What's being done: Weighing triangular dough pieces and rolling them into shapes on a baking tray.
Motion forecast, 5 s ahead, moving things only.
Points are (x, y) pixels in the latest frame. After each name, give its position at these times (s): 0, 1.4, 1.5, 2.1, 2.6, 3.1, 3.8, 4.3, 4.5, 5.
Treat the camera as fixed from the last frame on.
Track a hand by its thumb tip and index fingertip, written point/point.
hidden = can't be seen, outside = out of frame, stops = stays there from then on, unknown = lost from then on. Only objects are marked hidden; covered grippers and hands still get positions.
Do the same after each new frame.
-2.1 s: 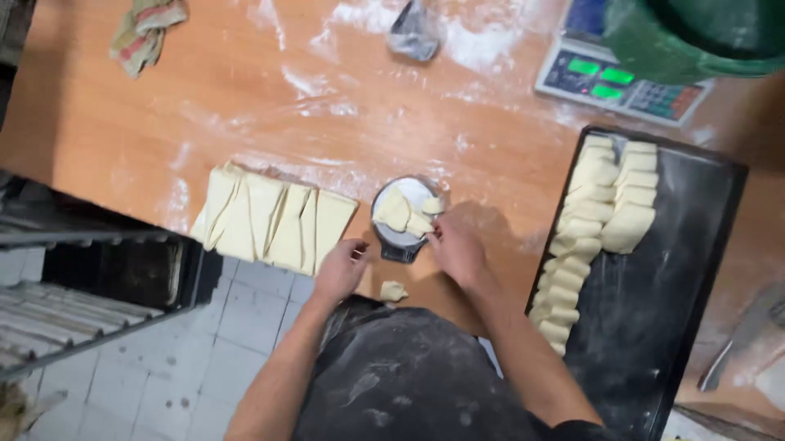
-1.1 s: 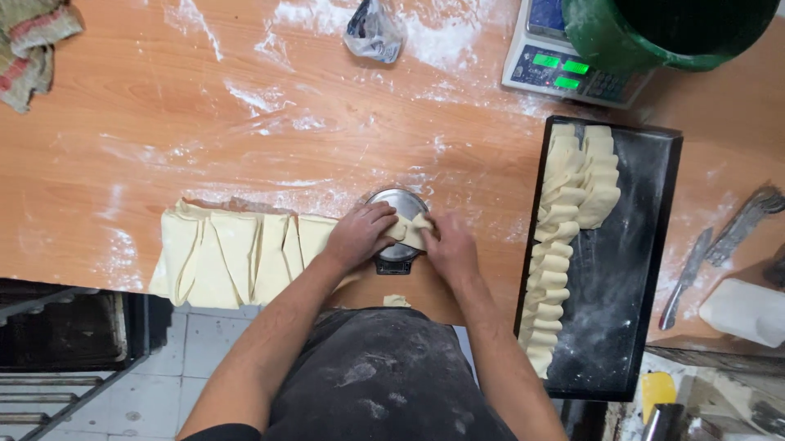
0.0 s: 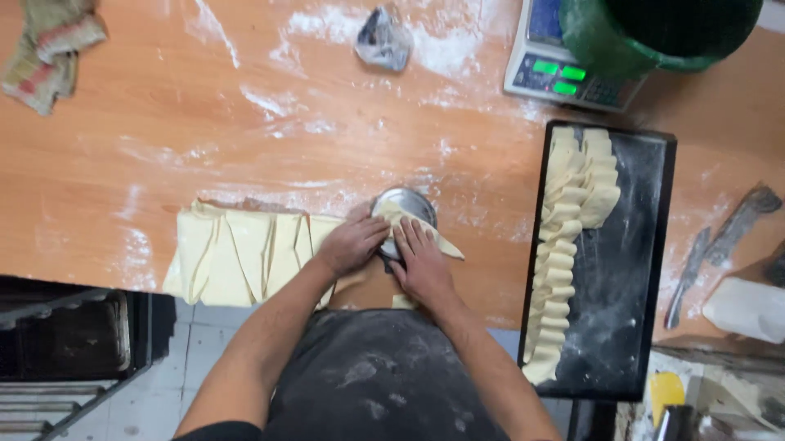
pale dough triangle: (415, 229) (445, 236) (471, 235) (598, 229) (597, 221) (611, 213) stops
pale dough triangle: hidden hidden hidden hidden hidden (350, 223) (281, 259) (351, 290) (373, 264) (395, 211)
left hand: (377, 243)/(387, 229) (431, 221)/(430, 211) (472, 226)/(468, 218) (591, 219)/(609, 198) (563, 209)/(562, 188) (382, 303)/(378, 301) (276, 308)/(262, 275) (354, 262)/(361, 265) (355, 219)/(352, 217) (376, 200)/(359, 185)
right hand: (390, 264)/(397, 227) (500, 250)/(494, 247) (499, 249)/(493, 245) (589, 247)/(591, 242) (577, 227)/(592, 218) (411, 243)/(406, 228) (312, 276)/(306, 261) (348, 286)/(347, 288) (393, 281)/(385, 279) (427, 236)/(425, 246)

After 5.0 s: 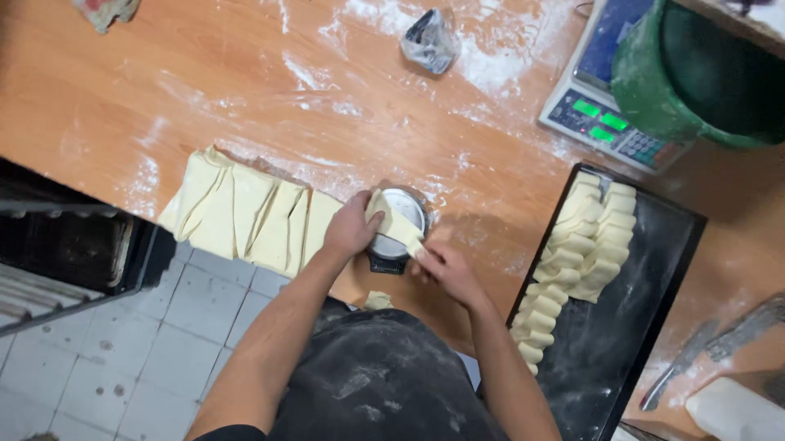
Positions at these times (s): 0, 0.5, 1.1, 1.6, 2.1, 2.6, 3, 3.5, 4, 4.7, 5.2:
small dough scrap: (378, 299) (392, 301) (399, 252) (382, 224) (382, 224) (382, 224) (382, 224) (382, 224) (382, 224) (382, 224) hidden
small dough wedge: hidden hidden hidden (283, 241) (331, 297) (359, 316) (375, 315) (377, 321) (378, 318) (381, 296) (372, 293)
left hand: (380, 210)/(369, 193) (382, 307)/(386, 295) (352, 299)/(347, 293) (281, 252)/(287, 247) (308, 295)/(331, 269) (339, 336)/(339, 315) (377, 324)/(381, 322) (378, 326)/(379, 314) (376, 320)/(369, 307) (362, 295)/(362, 280) (373, 256)/(376, 245)
right hand: (418, 254)/(414, 263) (432, 309)/(444, 307) (403, 254)/(407, 244) (326, 300)/(329, 291) (342, 307)/(357, 274) (352, 324)/(355, 312) (408, 289)/(406, 280) (422, 257)/(419, 245) (401, 318)/(399, 308) (420, 287)/(420, 281) (413, 259)/(413, 248)

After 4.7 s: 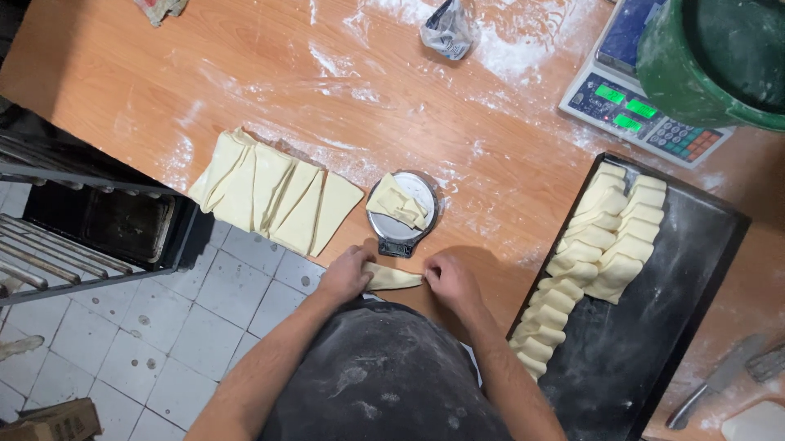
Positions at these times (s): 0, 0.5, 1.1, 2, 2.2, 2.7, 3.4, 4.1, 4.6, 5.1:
pale dough triangle: (395, 202) (396, 213) (387, 199) (407, 217) (412, 216) (500, 261) (607, 291) (594, 278) stops
small dough wedge: (389, 278) (372, 266) stops
pale dough triangle: hidden hidden hidden hidden hidden hidden hidden (287, 206) (294, 216) (262, 203)
left hand: (369, 274)/(370, 260) (379, 235)/(384, 224) (382, 214)/(386, 198) (377, 201)/(392, 189) (378, 187)/(383, 182) (486, 232)/(488, 256) (602, 288)/(610, 266) (322, 267)/(320, 262) (237, 272)/(243, 268) (276, 213)/(284, 221)
right hand: (427, 270)/(428, 265) (419, 240)/(419, 229) (401, 221)/(404, 213) (430, 249)/(445, 241) (444, 256)/(453, 257) (478, 259)/(492, 254) (584, 307)/(614, 311) (350, 223)/(357, 213) (297, 233)/(306, 225) (280, 229)/(289, 214)

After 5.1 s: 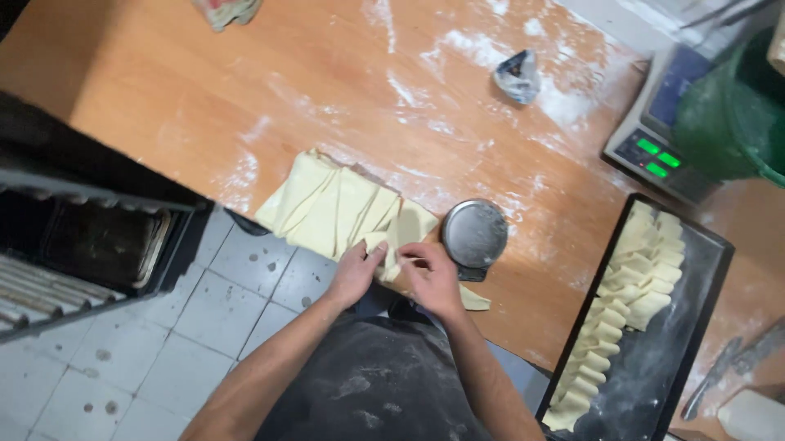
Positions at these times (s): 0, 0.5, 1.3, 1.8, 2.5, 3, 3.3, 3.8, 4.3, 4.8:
small dough wedge: (471, 300) (471, 300) (471, 300) (471, 300) (471, 300) (471, 300) (471, 300) (460, 301) (447, 311) (427, 316)
pale dough triangle: (395, 241) (441, 285) (524, 291) stops
pale dough triangle: (421, 222) (421, 222) (421, 222) (402, 235) (424, 292) (481, 242) (466, 228) stops
left hand: (385, 246)/(380, 252) (443, 252)/(438, 255) (382, 269)/(371, 267) (384, 266)/(377, 262) (436, 258)/(422, 263) (466, 206)/(448, 206) (451, 259)/(447, 248) (443, 296)/(450, 282) (451, 315)/(446, 307) (427, 307)/(425, 305)
right hand: (399, 265)/(402, 249) (438, 291)/(430, 292) (548, 307)/(560, 303) (414, 229)/(424, 214) (420, 293)/(416, 293) (518, 275)/(518, 275) (492, 261)/(497, 273) (465, 308)/(471, 302) (460, 322)/(460, 317) (438, 313)/(441, 303)

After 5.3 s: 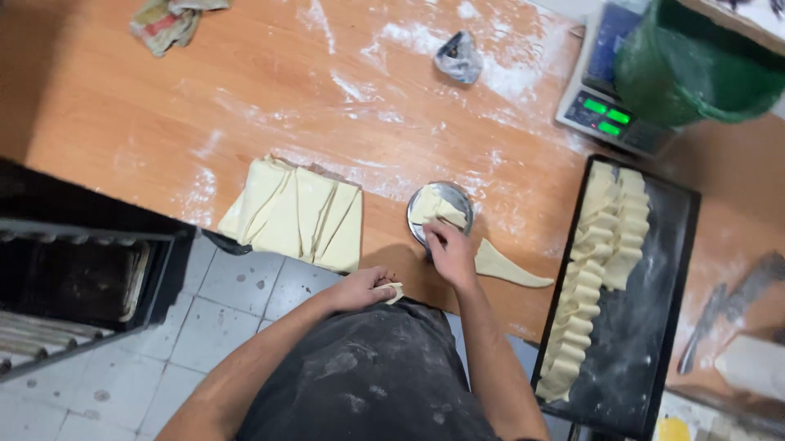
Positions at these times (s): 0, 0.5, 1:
small dough wedge: (391, 292) (434, 307) (449, 305)
left hand: (395, 293)/(396, 283) (439, 309)/(431, 303) (459, 309)/(447, 302)
right hand: (428, 235)/(424, 224) (449, 306)/(446, 299) (466, 307)/(461, 299)

